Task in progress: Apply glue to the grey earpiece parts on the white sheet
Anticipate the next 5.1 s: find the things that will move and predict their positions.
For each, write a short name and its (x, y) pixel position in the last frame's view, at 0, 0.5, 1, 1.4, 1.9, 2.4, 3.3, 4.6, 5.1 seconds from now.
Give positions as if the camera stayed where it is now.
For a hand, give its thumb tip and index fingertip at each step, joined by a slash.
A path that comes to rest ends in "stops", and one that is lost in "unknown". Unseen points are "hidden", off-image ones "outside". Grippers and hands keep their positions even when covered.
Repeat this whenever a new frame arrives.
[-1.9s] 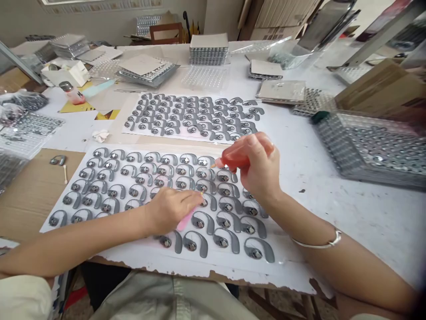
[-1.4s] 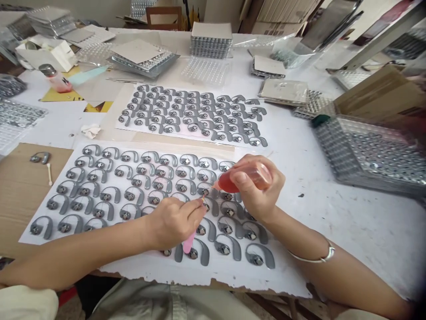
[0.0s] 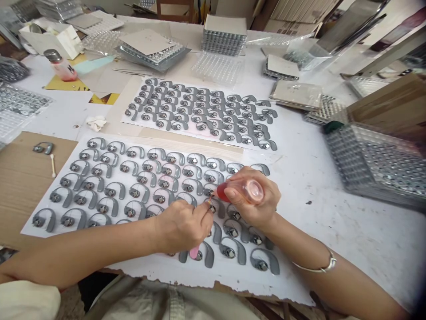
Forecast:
red-orange glue bottle: (240, 191) (241, 190) (242, 190) (243, 192) (244, 193) (266, 200) (252, 213) stops
pink tweezers: (197, 242) (196, 242) (197, 241) (196, 242) (197, 241) (196, 239) (194, 240) (200, 212) (200, 200)
left hand: (207, 216)/(205, 216) (206, 216)/(205, 217) (203, 215)/(204, 217) (206, 216)/(206, 216) (206, 216)/(207, 216) (205, 214)/(204, 216) (208, 216)/(205, 216) (200, 204)/(205, 208) (202, 199)/(207, 204)
right hand: (224, 188)/(231, 183) (225, 187)/(232, 183) (226, 186)/(233, 183) (226, 188)/(235, 184) (226, 190)/(235, 183) (249, 199)/(265, 178) (235, 212)/(245, 196) (233, 210)/(241, 199) (233, 209)/(240, 200)

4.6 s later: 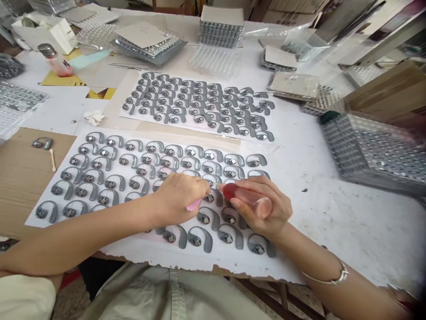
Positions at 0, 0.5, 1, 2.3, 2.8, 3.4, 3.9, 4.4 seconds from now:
pink tweezers: (198, 200) (198, 189) (196, 186) stops

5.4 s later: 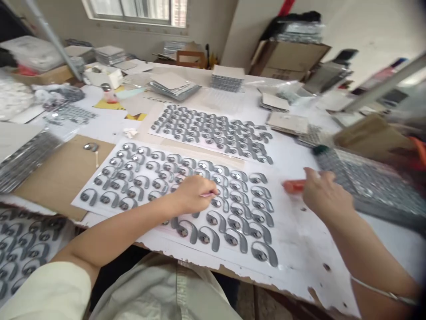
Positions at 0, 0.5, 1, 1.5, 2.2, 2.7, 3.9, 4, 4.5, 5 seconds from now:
pink tweezers: (208, 194) (213, 198) (211, 195) (203, 192) (200, 189) (201, 192) (203, 193) stops
crumpled white tissue: (130, 132) (130, 132) (141, 111) (271, 171) (318, 227) hidden (233, 200) (231, 200) (223, 200) (326, 220)
left hand: (212, 194)/(216, 198) (209, 200)/(207, 201) (211, 194)/(211, 195) (210, 193)/(212, 197) (213, 193)/(213, 195) (216, 195)/(215, 196) (210, 195)/(213, 196) (210, 195)/(213, 196) (211, 194)/(214, 198) (213, 196)/(214, 199)
right hand: (309, 179)/(304, 171) (147, 134)/(148, 131) (146, 111)/(147, 113) (266, 168)/(275, 172) (313, 207)/(329, 200) unknown

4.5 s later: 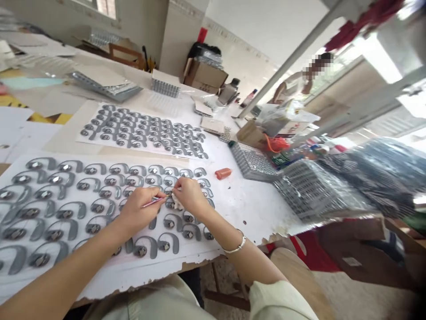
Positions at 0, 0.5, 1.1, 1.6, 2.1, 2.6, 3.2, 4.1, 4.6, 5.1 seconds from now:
red-orange glue bottle: (223, 173) (223, 173) (224, 174) (238, 139) (199, 149) (187, 164) stops
pink tweezers: (156, 201) (158, 202) (156, 198) (159, 207) (160, 207) (161, 212) stops
crumpled white tissue: (177, 200) (242, 192) stops
left hand: (165, 199)/(168, 201) (167, 201)/(169, 203) (159, 190)/(165, 191) (162, 192)/(166, 195) stops
right hand: (176, 189)/(174, 191) (239, 185)/(241, 186) (229, 175)/(223, 172) (230, 144)/(226, 139) (196, 147)/(194, 150) (178, 164)/(180, 168) (174, 167)/(178, 170) stops

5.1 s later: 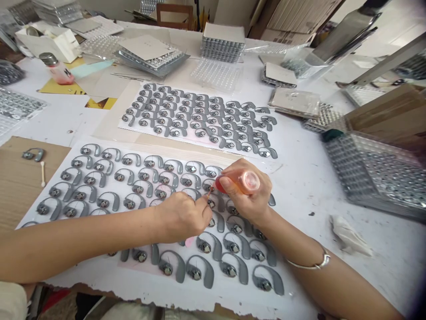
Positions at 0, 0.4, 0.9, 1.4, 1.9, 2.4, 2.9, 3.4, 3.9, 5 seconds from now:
red-orange glue bottle: (238, 183) (239, 183) (239, 185) (290, 181) (257, 211) (251, 208) (247, 210) (248, 213) (246, 215) (247, 217)
pink tweezers: (192, 236) (192, 235) (192, 235) (191, 226) (189, 225) (189, 227) (190, 228) (189, 228) (189, 227) (190, 219)
left hand: (198, 207)/(203, 208) (197, 207)/(203, 209) (199, 207)/(204, 208) (191, 203)/(200, 206) (197, 204)/(199, 206) (197, 203)/(199, 207) (196, 204)/(201, 208) (193, 203)/(200, 208) (195, 203)/(200, 208) (191, 203)/(195, 206)
right hand: (221, 177)/(225, 182) (223, 177)/(225, 181) (221, 180)/(224, 185) (268, 180)/(278, 161) (240, 207)/(247, 193) (236, 205)/(241, 192) (231, 207)/(237, 194) (232, 209)/(237, 196) (230, 213)/(235, 200) (230, 214)/(236, 201)

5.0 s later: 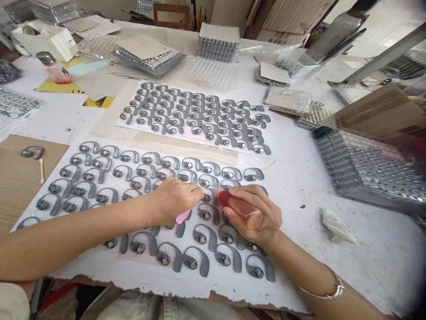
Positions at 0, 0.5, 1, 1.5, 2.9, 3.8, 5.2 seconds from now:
red-orange glue bottle: (240, 207) (240, 207) (240, 206) (238, 206) (264, 148) (235, 164) (236, 164)
pink tweezers: (187, 212) (186, 196) (185, 190) (185, 189) (190, 195) (192, 207) (194, 206)
left hand: (187, 197)/(192, 200) (193, 192)/(199, 194) (195, 190)/(201, 191) (194, 189)/(201, 191) (195, 180)/(204, 181) (199, 186)/(201, 187) (198, 184)/(200, 186)
right hand: (224, 205)/(230, 192) (225, 205)/(229, 193) (226, 204)/(230, 192) (224, 205)/(228, 192) (259, 138)/(250, 146) (220, 159)/(224, 163) (221, 158)/(224, 164)

